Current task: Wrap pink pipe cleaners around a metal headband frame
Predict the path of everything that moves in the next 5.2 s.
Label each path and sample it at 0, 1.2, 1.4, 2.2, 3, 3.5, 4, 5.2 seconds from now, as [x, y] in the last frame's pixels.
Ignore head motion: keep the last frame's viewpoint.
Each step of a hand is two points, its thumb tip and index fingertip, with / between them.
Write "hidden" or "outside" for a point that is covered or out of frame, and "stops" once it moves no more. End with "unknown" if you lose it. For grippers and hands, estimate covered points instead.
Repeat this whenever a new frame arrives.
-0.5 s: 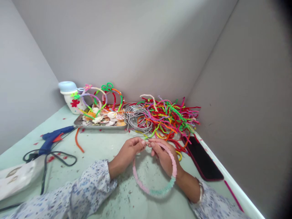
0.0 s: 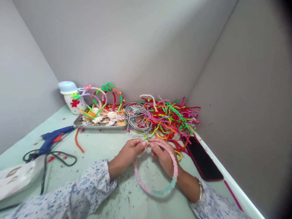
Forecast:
pink and mint wrapped headband: [156, 167] [158, 163] [159, 162] [160, 160] [161, 162] [161, 166] stops
pale pink pipe cleaner: [147, 146] [143, 146] [144, 147] [146, 144] [131, 142] [126, 155] [125, 153] [132, 140]
left hand: [149, 143]/[146, 150] [143, 145]/[144, 139] [144, 148]/[146, 139] [147, 150]/[150, 150] [144, 146]/[148, 142] [146, 146]/[148, 147] [147, 146]/[147, 147] [148, 146]/[149, 149]
right hand: [151, 143]/[149, 142] [154, 140]/[150, 141] [155, 140]/[151, 140] [158, 137]/[155, 136] [155, 139]/[150, 140] [152, 141]/[149, 143] [152, 141]/[148, 145] [151, 142]/[147, 145]

